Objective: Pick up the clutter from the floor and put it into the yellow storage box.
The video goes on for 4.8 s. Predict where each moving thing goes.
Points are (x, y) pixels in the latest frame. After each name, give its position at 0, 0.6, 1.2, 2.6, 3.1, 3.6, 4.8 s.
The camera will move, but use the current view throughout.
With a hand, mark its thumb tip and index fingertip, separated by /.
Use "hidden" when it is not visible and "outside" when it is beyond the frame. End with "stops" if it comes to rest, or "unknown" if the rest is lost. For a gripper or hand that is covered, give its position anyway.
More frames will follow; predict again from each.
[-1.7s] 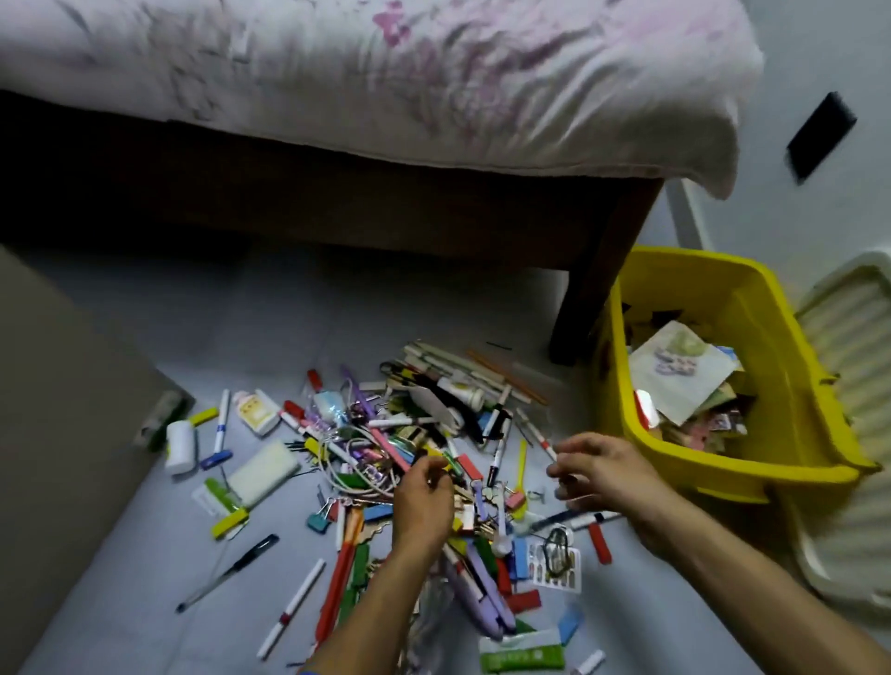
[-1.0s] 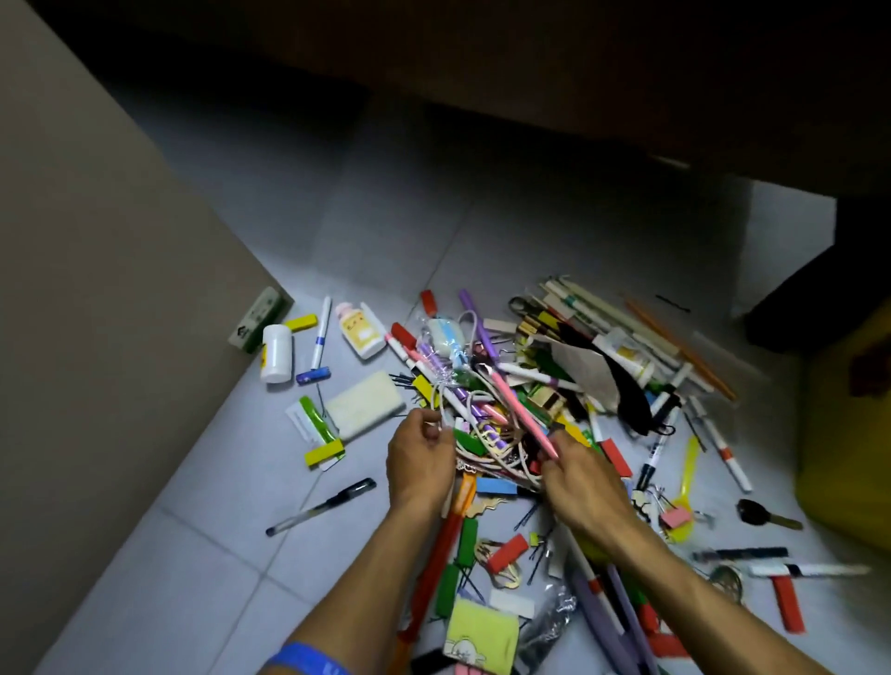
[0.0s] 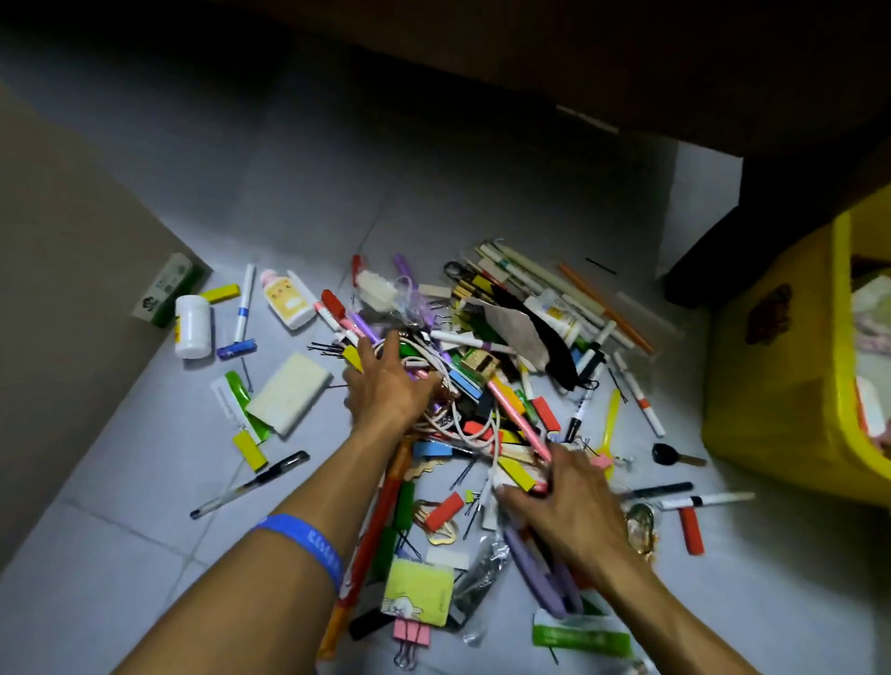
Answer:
pink pen: (519, 420) (514, 430) (580, 355) outside outside stops
coiled white cable with pink and purple pens: (445, 397) (442, 396) (436, 411) outside (888, 383) stops
wrapped red pencil: hidden (454, 454) (476, 532) hidden hidden hidden hidden
left hand: (438, 373)/(395, 337) (423, 395)/(415, 366) (409, 399)/(410, 353) outside outside/(863, 358) (754, 443)/(752, 390) (599, 423)/(591, 377)
right hand: (502, 491)/(537, 460) (511, 486)/(514, 487) (546, 431)/(536, 436) outside outside (826, 534)/(816, 496) (673, 440)/(674, 426)

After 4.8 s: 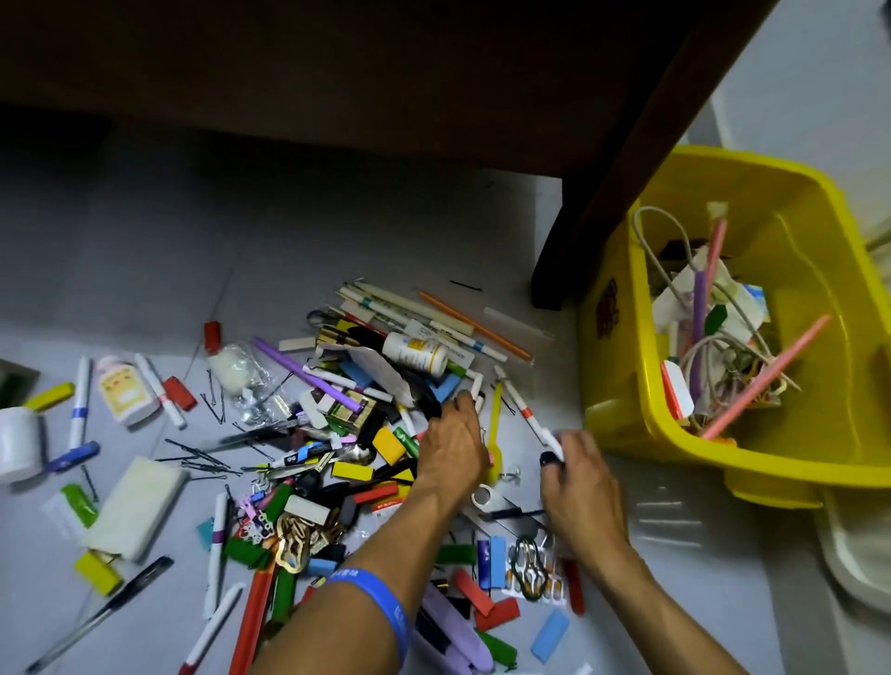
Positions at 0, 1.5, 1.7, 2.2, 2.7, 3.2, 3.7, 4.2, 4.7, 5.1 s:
bunch of white markers: (543, 434) (483, 406) (432, 384) (359, 398) (345, 376) (355, 293) (383, 318) (357, 349) (364, 347) (369, 350)
bunch of cream and orange pencils: (445, 317) (445, 317) (445, 317) (445, 317) (445, 317) (445, 317) (437, 311) (440, 295) (463, 298) (423, 344)
black eye mask: hidden (404, 493) (409, 508) (428, 492) stops
white bottle with yellow label: (415, 353) (415, 353) (412, 355) (406, 360) (411, 421) stops
left hand: (480, 447)/(466, 402) (335, 460)/(348, 465) (430, 412)/(441, 373) (378, 377)/(374, 386) (361, 346)/(363, 365) (372, 296)/(365, 309) (391, 331)/(376, 315) (367, 336)/(369, 334) (379, 334)/(380, 331) (382, 336)/(382, 327)
right hand: (547, 449)/(547, 435) (462, 365)/(441, 414) (397, 344)/(379, 382) (413, 345)/(414, 340) (431, 382)/(432, 384) (469, 357)/(467, 352) (440, 325)/(437, 303) (442, 323)/(464, 327) (477, 321)/(488, 309) (449, 360)/(453, 348)

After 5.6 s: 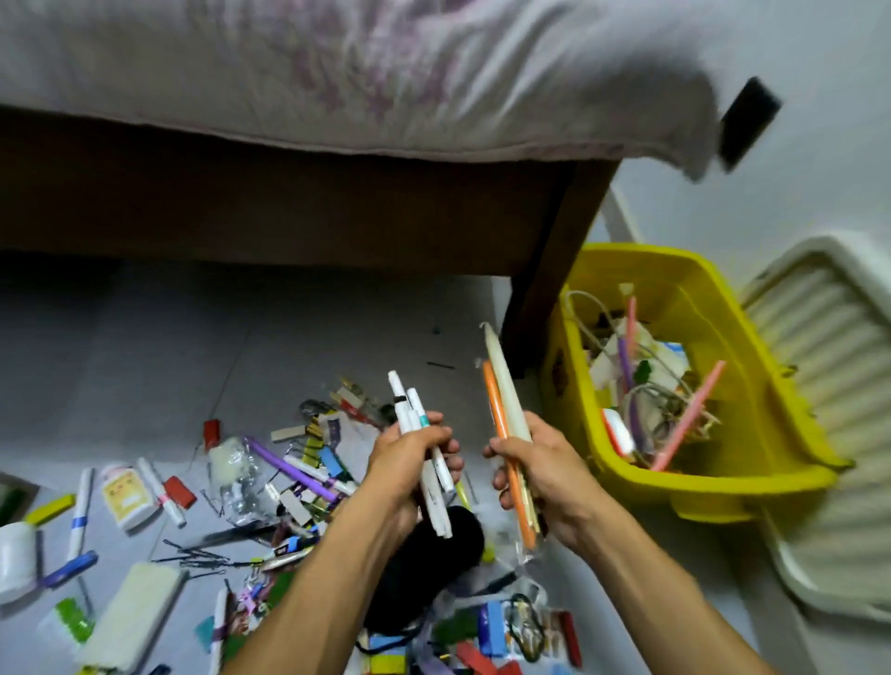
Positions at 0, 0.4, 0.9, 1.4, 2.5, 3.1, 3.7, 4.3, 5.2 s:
coiled white cable with pink and purple pens: (651, 404) (651, 404) (651, 404) (635, 382) (637, 397) (637, 397) hidden hidden hidden
bunch of white markers: (422, 452) (609, 392) (674, 415) stops
bunch of cream and orange pencils: (510, 431) (708, 381) (705, 412) stops
purple stapler: hidden hidden hidden hidden (465, 630) (612, 375) hidden hidden hidden
long orange packet with a marker: hidden hidden hidden hidden outside outside outside (223, 650) outside
light green notepad: outside outside outside outside outside outside outside outside (343, 627)
wrapped red pencil: outside outside outside outside outside outside outside outside (361, 656)
left hand: (452, 437)/(450, 424) (674, 326)/(657, 342) (621, 420)/(607, 376) (611, 418)/(602, 374) (412, 645)/(404, 600) (325, 646)/(324, 623) outside outside (294, 612)/(298, 611)
right hand: (498, 449)/(500, 436) (710, 354)/(702, 340) (596, 418)/(589, 403) (588, 411)/(577, 376) outside/(465, 631) (405, 635)/(409, 602) outside outside (340, 661)/(347, 627)

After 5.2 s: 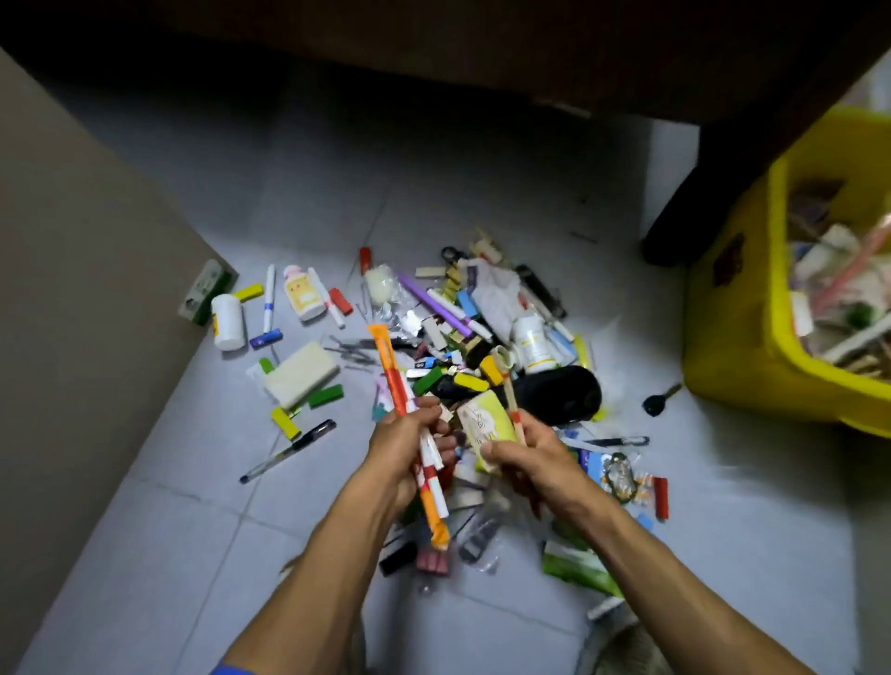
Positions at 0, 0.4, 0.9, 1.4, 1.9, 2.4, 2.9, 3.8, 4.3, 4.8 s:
long orange packet with a marker: (411, 434) (822, 288) (842, 297) stops
light green notepad: (486, 425) (862, 239) (838, 267) stops
wrapped red pencil: (521, 438) outside hidden hidden hidden hidden hidden hidden hidden hidden
black eye mask: (554, 395) (554, 395) (554, 395) (559, 382) (812, 279) outside stops
white bottle with yellow label: (533, 344) (533, 344) (533, 344) (533, 344) (533, 344) (533, 344) (533, 344) (600, 344) outside (879, 319)
white paper packet: (493, 294) (493, 294) (493, 294) (493, 294) (493, 294) (493, 294) (493, 294) (515, 270) outside (827, 290)
left hand: (453, 401)/(456, 401) outside (650, 327)/(667, 332) (548, 406)/(545, 363) (617, 319)/(618, 314) (531, 429)/(536, 422) (462, 401)/(473, 394) (516, 285)/(524, 278) outside (834, 326)/(853, 286)
right hand: (496, 440)/(497, 422) outside/(888, 246) (727, 388)/(717, 369) (575, 426)/(600, 395) (820, 281)/(817, 275) (622, 446)/(619, 423) (555, 412)/(550, 384) (584, 342)/(607, 317) outside (825, 330)/(805, 326)

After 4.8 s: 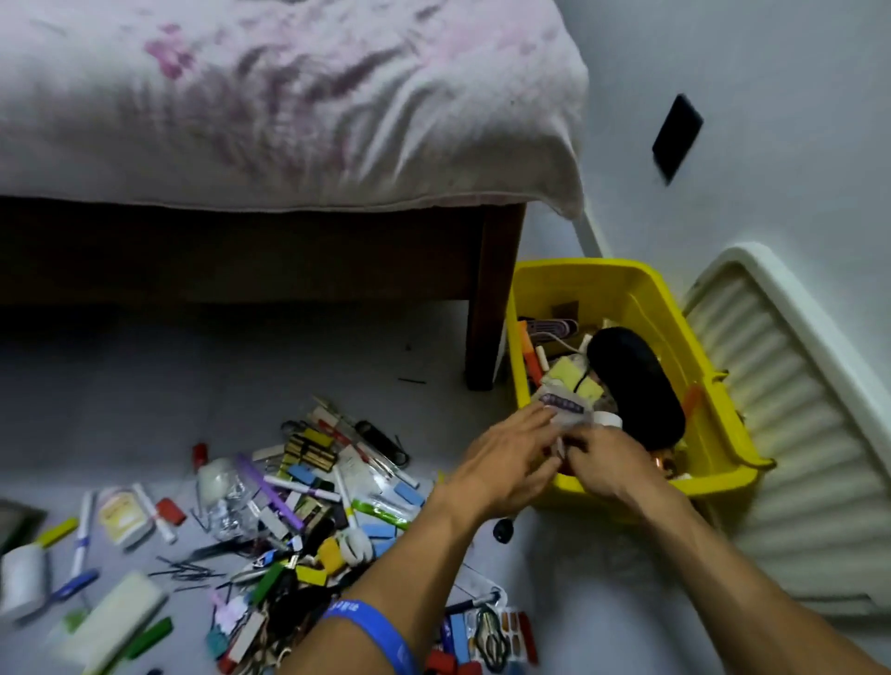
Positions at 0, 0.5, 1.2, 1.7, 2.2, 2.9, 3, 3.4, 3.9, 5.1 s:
purple pen: (270, 493) (270, 493) (270, 493) (270, 493) (270, 493) (247, 510) (246, 512) (278, 491) (279, 478) (265, 579)
yellow patterned pencil: hidden hidden (374, 438) (374, 438) (374, 438) (384, 431) (383, 434) (407, 431) (440, 426) (303, 501)
red and white pencil: hidden hidden (331, 453) (331, 453) (331, 453) (331, 453) (331, 453) (331, 453) (331, 453) (312, 477)
left hand: (552, 450)/(560, 410) (373, 451)/(356, 404) (368, 467)/(346, 418) (368, 469)/(349, 422) (337, 536)/(328, 492) (255, 509)/(230, 508) (254, 512)/(229, 504) (286, 510)/(272, 521) (289, 503)/(284, 507) (287, 510)/(284, 527)
right hand: (571, 442)/(564, 438) (406, 415)/(403, 389) (388, 382)/(399, 360) (362, 462)/(373, 430) (377, 535)/(376, 524) (346, 462)/(356, 456) (352, 471)/(358, 466) (347, 505)/(356, 499) (364, 469)/(351, 472) (303, 509)/(299, 526)

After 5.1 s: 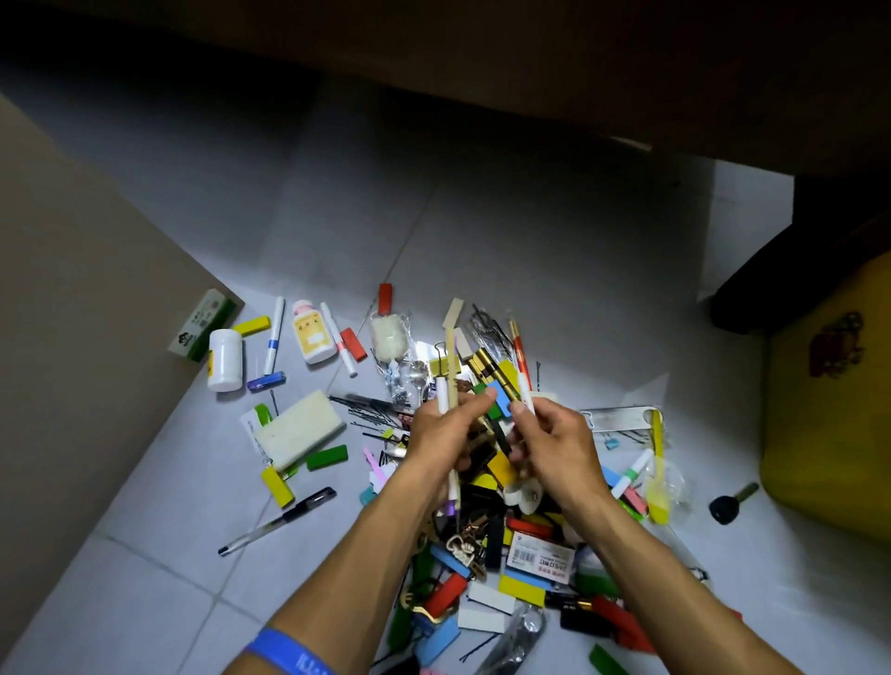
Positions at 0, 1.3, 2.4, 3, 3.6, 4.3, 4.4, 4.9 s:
purple pen: (450, 452) (396, 385) (319, 414) (457, 438) (443, 497) (444, 508) (446, 496) (425, 471)
yellow patterned pencil: (452, 376) (410, 385) (334, 413) (466, 432) (446, 457) (448, 488) (448, 471) hidden
red and white pencil: (522, 366) (515, 337) (505, 345) (515, 506) (485, 637) (467, 638) (479, 621) (468, 594)
black gel pen: (277, 522) (277, 522) (349, 464) (504, 448) hidden hidden hidden hidden
white marker: hidden hidden hidden hidden outside (655, 654) (643, 622) (541, 552)
green and white sachet: hidden hidden hidden outside outside outside (593, 630) (591, 620)
nail clipper in clear wrapper: (490, 334) (487, 335) (483, 349) (497, 358) stops
left hand: (497, 394)/(486, 410) (431, 403)/(430, 416) (343, 449)/(349, 457) (526, 459)/(514, 457) (532, 602)/(508, 598) (504, 594)/(489, 588) (514, 581)/(497, 570) (504, 547)/(499, 543)
right hand: (517, 401)/(505, 416) (500, 376)/(504, 368) (502, 376)/(509, 383) (498, 490)/(514, 494) outside outside (675, 651)/(679, 661) (576, 516)/(577, 538)

